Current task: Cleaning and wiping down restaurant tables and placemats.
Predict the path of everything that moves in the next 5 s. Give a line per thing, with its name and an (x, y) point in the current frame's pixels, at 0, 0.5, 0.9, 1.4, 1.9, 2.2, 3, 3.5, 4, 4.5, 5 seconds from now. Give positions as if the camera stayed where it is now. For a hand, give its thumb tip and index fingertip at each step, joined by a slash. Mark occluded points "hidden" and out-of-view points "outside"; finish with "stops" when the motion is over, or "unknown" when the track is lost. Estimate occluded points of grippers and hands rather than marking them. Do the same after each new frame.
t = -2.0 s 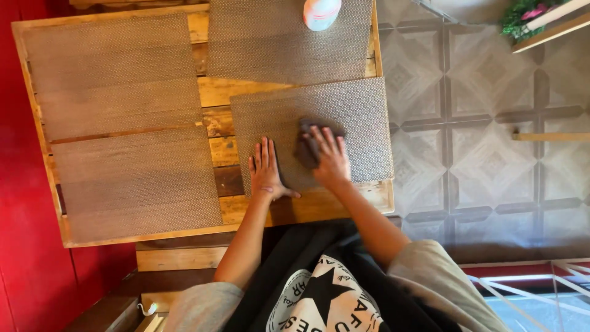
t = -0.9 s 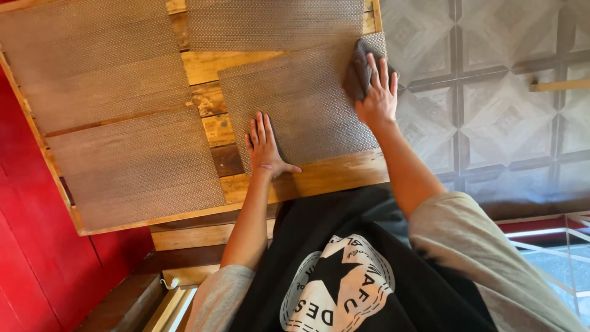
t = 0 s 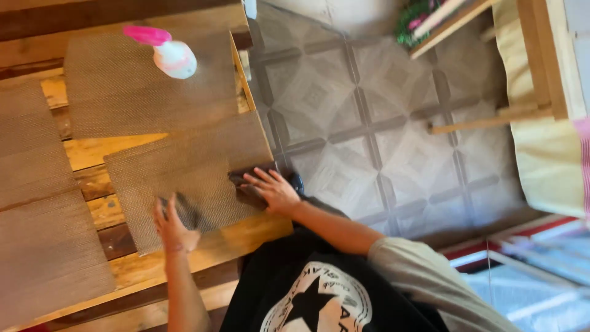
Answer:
dark brown cleaning cloth: (254, 183) (276, 126) (277, 121) (278, 114) (289, 96) (214, 182) (182, 125) (204, 169) (226, 162) (230, 121) (226, 199)
brown woven placemat: (191, 182) (201, 159) (212, 171) (151, 222) (226, 161) stops
left hand: (203, 232)/(172, 197) (253, 189)/(242, 184) (225, 218)/(224, 222) (158, 243)/(141, 231) (275, 191)/(261, 182) (256, 198)/(197, 199) (263, 196)/(203, 197) (265, 194)/(204, 196) (255, 206)/(193, 199) (256, 209)/(205, 206) (247, 210)/(202, 206)
right hand: (267, 209)/(242, 186) (287, 124)/(282, 125) (286, 111)/(277, 110) (289, 107)/(281, 102) (294, 109)/(294, 101) (239, 193)/(204, 178) (199, 147)/(166, 129) (227, 182)/(190, 176) (252, 167)/(215, 172) (243, 133)/(212, 126) (248, 204)/(219, 207)

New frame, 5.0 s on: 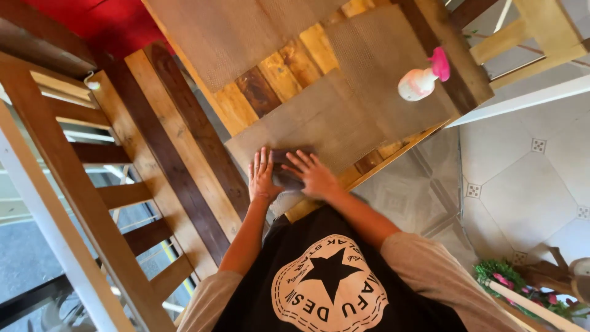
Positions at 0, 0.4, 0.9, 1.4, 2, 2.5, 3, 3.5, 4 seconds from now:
dark brown cleaning cloth: (291, 168) (350, 134) (298, 140) (302, 109) (295, 114) (281, 146) (322, 109) (277, 158) (277, 154)
left hand: (285, 189)/(270, 151) (292, 194)/(271, 149) (306, 189)/(258, 153) (307, 193)/(260, 156) (307, 190)/(259, 155) (309, 191)/(259, 157) (308, 193)/(260, 158) (295, 181)/(248, 161) (300, 156)/(285, 139)
right hand: (297, 188)/(282, 166) (352, 155)/(355, 132) (313, 161)/(290, 133) (299, 128)/(293, 101) (300, 131)/(288, 107) (286, 164)/(277, 138) (324, 133)/(317, 105) (283, 184)/(271, 149) (325, 135)/(328, 111)

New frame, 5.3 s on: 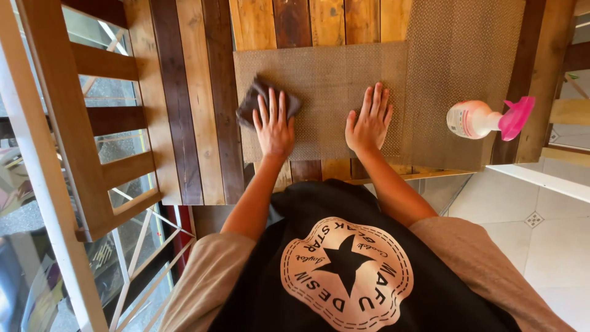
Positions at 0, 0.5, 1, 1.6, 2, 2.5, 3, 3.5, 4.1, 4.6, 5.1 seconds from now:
dark brown cleaning cloth: (266, 105) (279, 97) (237, 65) (257, 8) (278, 8) outside (328, 70) (355, 140) (353, 142) (367, 153) (365, 145)
white spray bottle with pink trigger: (479, 119) (479, 119) (479, 119) (479, 119) (479, 119) (479, 119) (479, 119) (429, 137) (409, 207) (421, 192) (438, 166)
brown woven placemat: (321, 101) (326, 105) (290, 96) (265, 68) (271, 65) (282, 61) (285, 97) stops
brown woven placemat: (461, 81) (461, 81) (461, 81) (461, 81) (461, 81) (461, 81) (461, 81) (461, 81) (461, 81) (461, 81) (397, 95)
left hand: (292, 118)/(280, 92) (305, 111)/(296, 86) (262, 89)/(259, 59) (273, 45)/(280, 17) (297, 57)/(298, 15) (299, 43)/(306, 13) (333, 53)/(326, 53) (366, 143)/(358, 109) (358, 150)/(358, 119) (370, 160)/(365, 146) (369, 144)/(371, 117)
right hand: (352, 113)/(372, 88) (353, 112)/(370, 89) (316, 133)/(332, 103) (261, 144)/(284, 120) (254, 136)/(278, 116) (258, 143)/(279, 119) (430, 111)/(476, 97) (431, 116)/(439, 107) (417, 185)/(412, 186) (431, 171)/(430, 174) (441, 146)/(444, 145)

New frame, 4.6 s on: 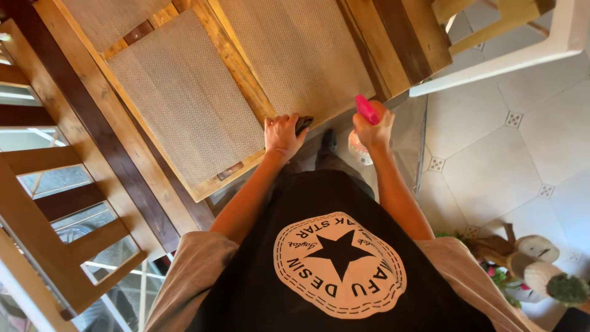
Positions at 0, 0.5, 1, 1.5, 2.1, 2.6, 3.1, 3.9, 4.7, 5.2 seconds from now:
dark brown cleaning cloth: (301, 124) (301, 120) (308, 125) (302, 131) (278, 142) (273, 107) (246, 43) (285, 63) (323, 87) (323, 38)
white spray bottle with pink trigger: (363, 136) (364, 107) (373, 80) (343, 89) (213, 111) (211, 120) stops
brown woven placemat: (295, 48) (297, 61) (306, 63) (313, 56) stops
left hand: (307, 130)/(297, 119) (304, 118)/(294, 93) (311, 123)/(302, 97) (305, 126)/(296, 114) (273, 143)/(260, 139) (260, 112)/(250, 102) (307, 116)/(286, 90) (316, 125)/(293, 97) (330, 133)/(289, 87) (334, 134)/(295, 85)
right hand: (360, 113)/(361, 116) (353, 85)/(356, 83) (361, 51)/(364, 51) (328, 78)/(337, 73) (204, 125)/(193, 108) (285, 84)/(283, 74) (270, 66)/(272, 45) (291, 94)/(276, 75) (307, 103)/(310, 69) (311, 37)/(320, 8)

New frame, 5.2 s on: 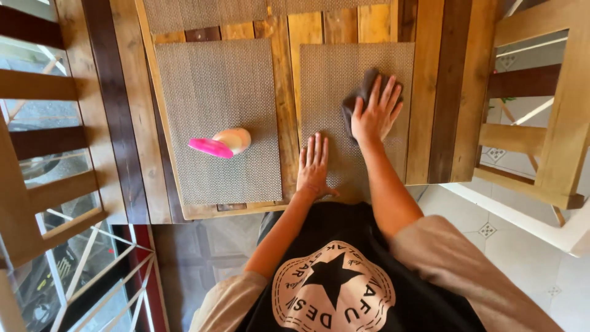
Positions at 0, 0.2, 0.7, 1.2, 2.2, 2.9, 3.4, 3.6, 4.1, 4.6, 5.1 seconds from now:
dark brown cleaning cloth: (369, 104) (350, 65) (320, 99) (377, 75) (374, 86) (343, 111) (367, 141) (353, 123) (353, 65) (367, 151) (377, 74)
brown woven placemat: (356, 122) (356, 122) (356, 122) (356, 122) (356, 122) (356, 122) (361, 119) (348, 103) (355, 112) stops
left hand: (339, 196)/(324, 136) (339, 195)/(322, 135) (340, 193)/(321, 136) (342, 195)/(322, 135) (342, 195)/(324, 135) (344, 192)/(323, 133) (348, 187)/(327, 132) (357, 185)/(324, 132) (358, 174)/(322, 135) (354, 178)/(326, 138) (355, 180)/(324, 140)
right hand: (358, 99)/(380, 77) (333, 65)/(357, 37) (307, 115)/(303, 89) (368, 72)/(374, 45) (361, 91)/(370, 64) (323, 128)/(330, 99) (348, 159)/(355, 128) (330, 143)/(338, 109) (329, 75)/(340, 41) (350, 169)/(355, 141) (363, 74)/(372, 47)

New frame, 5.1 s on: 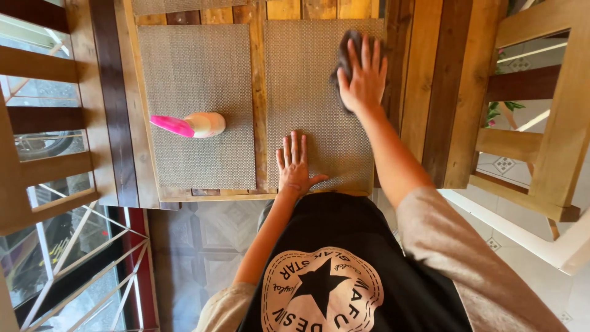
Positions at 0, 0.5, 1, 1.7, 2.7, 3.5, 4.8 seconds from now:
dark brown cleaning cloth: (356, 69) (341, 114) (334, 91) (339, 145) (320, 126) (289, 52) (348, 121)
brown woven placemat: (322, 107) (322, 107) (322, 107) (322, 107) (322, 107) (322, 107) (305, 97)
left hand: (329, 177)/(299, 134) (332, 179)/(301, 136) (331, 180)/(300, 136) (331, 179)/(301, 136) (332, 179)/(282, 140) (327, 181)/(272, 147) (294, 130)/(279, 100)
right hand: (340, 68)/(351, 41) (323, 125)/(329, 99) (317, 104)/(319, 76) (324, 157)/(323, 131) (306, 137)/(301, 112) (271, 55)/(269, 27) (333, 132)/(337, 105)

